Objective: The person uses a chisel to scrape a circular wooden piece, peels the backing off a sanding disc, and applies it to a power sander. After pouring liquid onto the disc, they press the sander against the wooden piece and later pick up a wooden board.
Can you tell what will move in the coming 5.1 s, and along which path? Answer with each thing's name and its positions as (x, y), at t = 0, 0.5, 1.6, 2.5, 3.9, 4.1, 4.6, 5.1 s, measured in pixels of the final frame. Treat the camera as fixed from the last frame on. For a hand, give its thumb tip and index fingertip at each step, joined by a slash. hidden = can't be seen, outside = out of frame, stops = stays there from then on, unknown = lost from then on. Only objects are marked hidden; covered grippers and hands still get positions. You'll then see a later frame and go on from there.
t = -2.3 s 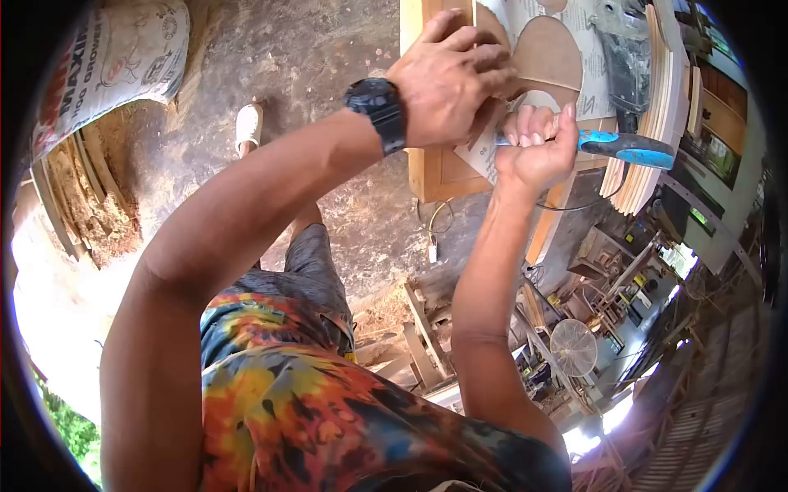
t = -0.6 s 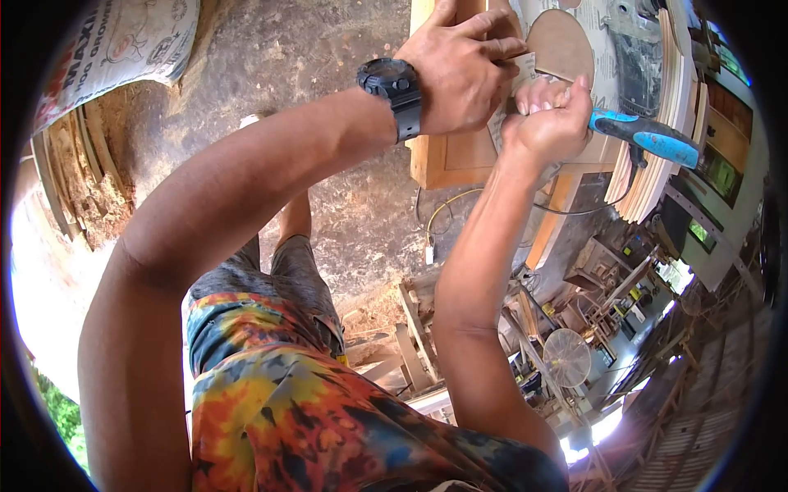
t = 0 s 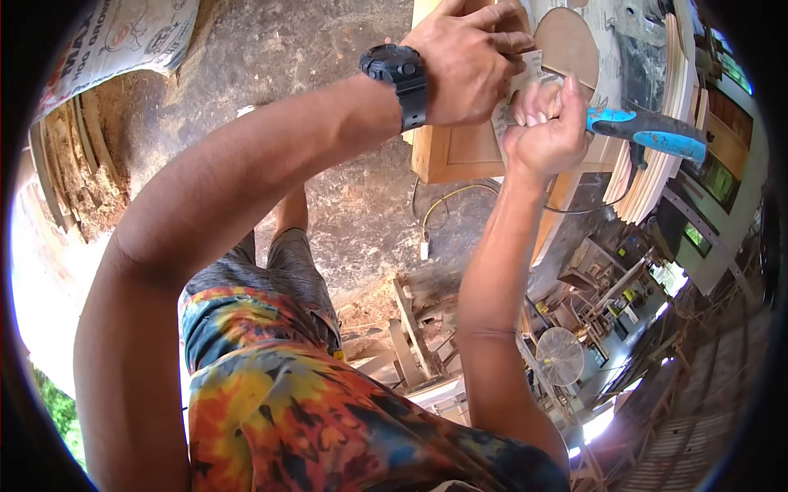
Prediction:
blue-handled chisel: (603, 121) (600, 136) (591, 171) (575, 208) (636, 248) (616, 241) (603, 225) (651, 91)
white printed sanding disc: (520, 84) (520, 84) (520, 84) (544, 139) (560, 85) stops
right hand: (575, 80)/(557, 117) (570, 94)/(552, 133) (544, 129)/(535, 163) (549, 188)/(550, 176) (636, 225)/(629, 218) (620, 219)/(610, 217) (600, 230)/(619, 213) (661, 73)/(651, 118)

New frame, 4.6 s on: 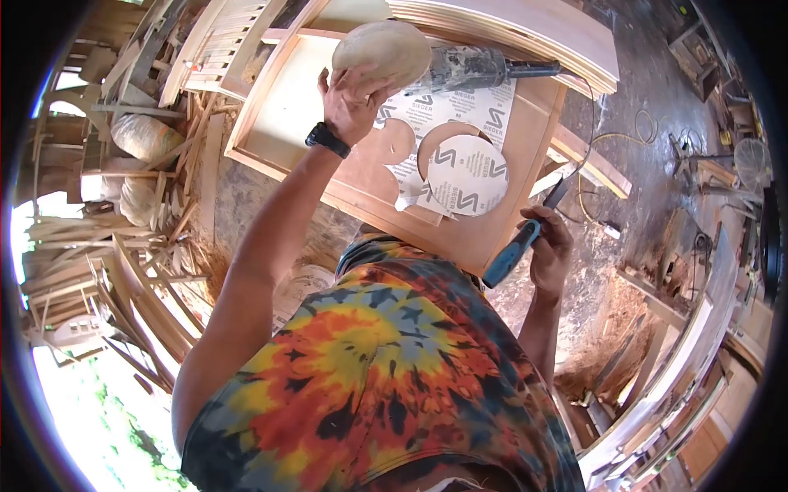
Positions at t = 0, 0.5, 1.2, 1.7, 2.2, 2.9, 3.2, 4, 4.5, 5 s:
blue-handled chisel: (529, 230) (441, 217) (365, 155) (368, 147) (362, 147) (368, 142) stops
left hand: (390, 92)/(388, 81) (364, 86)/(370, 69) (370, 96)/(380, 79) (374, 100)/(384, 78) (378, 97)/(387, 79) (380, 94)/(391, 81) (380, 93)/(391, 81) (375, 86)/(387, 78) stops
right hand: (532, 232)/(533, 207) (427, 223)/(466, 188) (337, 180)/(373, 157) (340, 172)/(374, 149) (340, 169)/(372, 144) stops

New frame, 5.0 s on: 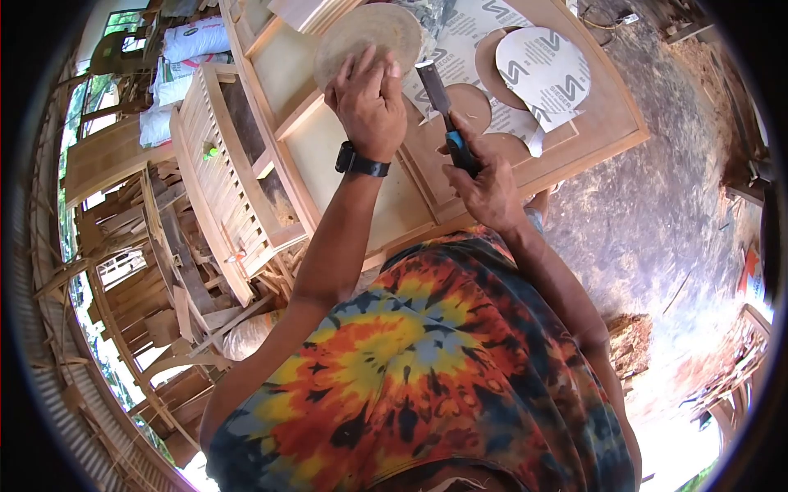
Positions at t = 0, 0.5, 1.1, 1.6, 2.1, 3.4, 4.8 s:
blue-handled chisel: (448, 123) (448, 119) (447, 112) (458, 107) (494, 124) (474, 118) (440, 110)
left hand: (396, 68)/(391, 53) (397, 68)/(391, 56) (398, 70)/(392, 58) (405, 74)/(395, 61) (417, 65)/(405, 51) (402, 57)/(397, 51) (335, 25)/(336, 34)
right hand: (451, 171)/(455, 117) (452, 166)/(456, 111) (461, 164)/(458, 110) (482, 155)/(468, 100) (496, 176)/(494, 120) (473, 167)/(472, 115) (457, 175)/(454, 112)

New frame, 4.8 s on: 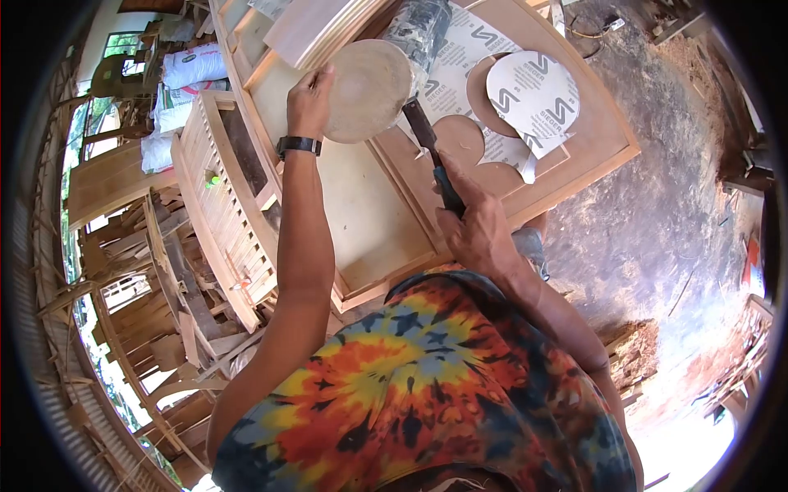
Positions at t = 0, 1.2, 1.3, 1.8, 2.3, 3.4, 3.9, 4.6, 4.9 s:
blue-handled chisel: (433, 155) (439, 148) (460, 148) (469, 127) (477, 133) hidden (478, 134) stops
gray power sander: (416, 34) (416, 27) (415, 27) (419, 31) (431, 37) (416, 29) (420, 22) (412, 17) (407, 19)
worn brown sanding disc: (366, 91) (360, 86) (359, 88) (360, 91) (367, 90) (357, 86) (362, 81) (356, 73) (356, 73)
left hand: (329, 64)/(330, 72) (411, 106)/(387, 79) (415, 108)/(390, 83) (405, 95)/(393, 93) (396, 92)/(389, 87) (408, 106)/(384, 88) (408, 97)/(386, 103) (404, 83)/(383, 99) (400, 82)/(378, 99)
right hand: (453, 211)/(447, 151) (457, 201)/(450, 139) (474, 205)/(469, 149) (484, 160)/(479, 126) (479, 164)/(482, 130) (413, 91)/(403, 91) (419, 84)/(404, 89) (425, 66)/(388, 88) (422, 65)/(391, 97)

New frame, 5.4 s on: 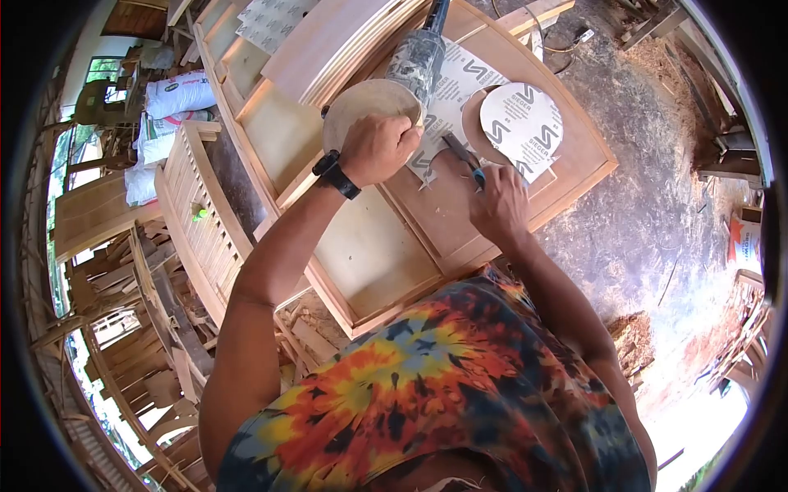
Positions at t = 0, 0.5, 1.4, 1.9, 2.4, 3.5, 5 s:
blue-handled chisel: (475, 171) (493, 181) (453, 189) (447, 187) (450, 186) (445, 180) (443, 167)
gray power sander: (415, 66) (419, 70) (409, 74) (406, 72) (407, 73) (401, 74) (390, 72)
left hand: (420, 129)/(396, 143) (414, 145)/(391, 121) (401, 144)/(396, 134) (407, 147)/(397, 142) (401, 143)/(395, 139) stops
right hand: (475, 186)/(483, 172) (512, 227)/(511, 201) (477, 234)/(474, 185) (464, 236)/(468, 190) (481, 232)/(472, 179) (469, 227)/(464, 172) (470, 208)/(456, 151)

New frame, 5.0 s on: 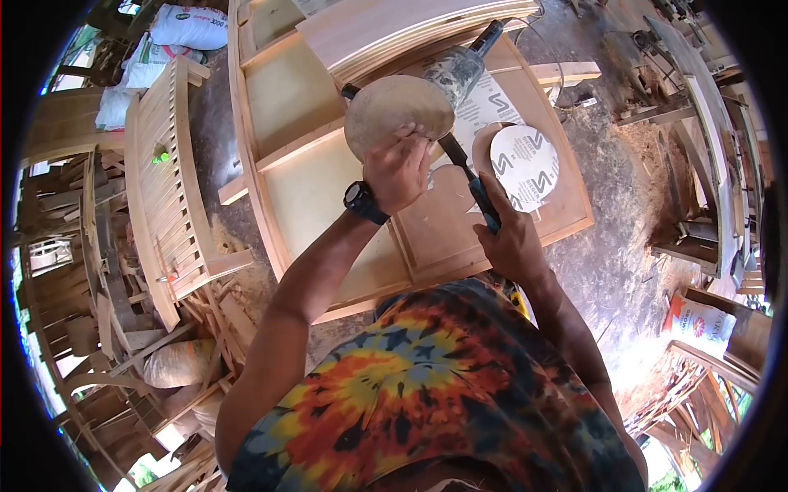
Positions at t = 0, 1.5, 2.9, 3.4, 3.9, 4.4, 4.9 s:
blue-handled chisel: (472, 181) (483, 173) (508, 169) stops
gray power sander: (451, 77) (469, 81) (465, 70) (456, 64) (455, 68) (462, 69) (468, 72)
worn brown sanding disc: (398, 118) (405, 119) (402, 131) (397, 129) (391, 123) (398, 126) (399, 135)
left hand: (429, 147)/(426, 140) (438, 129)/(433, 127) (450, 113)/(429, 121) (449, 112)/(429, 119) (433, 105)/(417, 113) (472, 75)/(420, 88) (461, 102)/(427, 118)
right hand: (478, 225)/(485, 171) (485, 223)/(489, 177) (463, 113)/(449, 144) (447, 96)/(449, 128) (452, 119)/(450, 128) (453, 103)/(443, 123) (444, 114)/(440, 116)

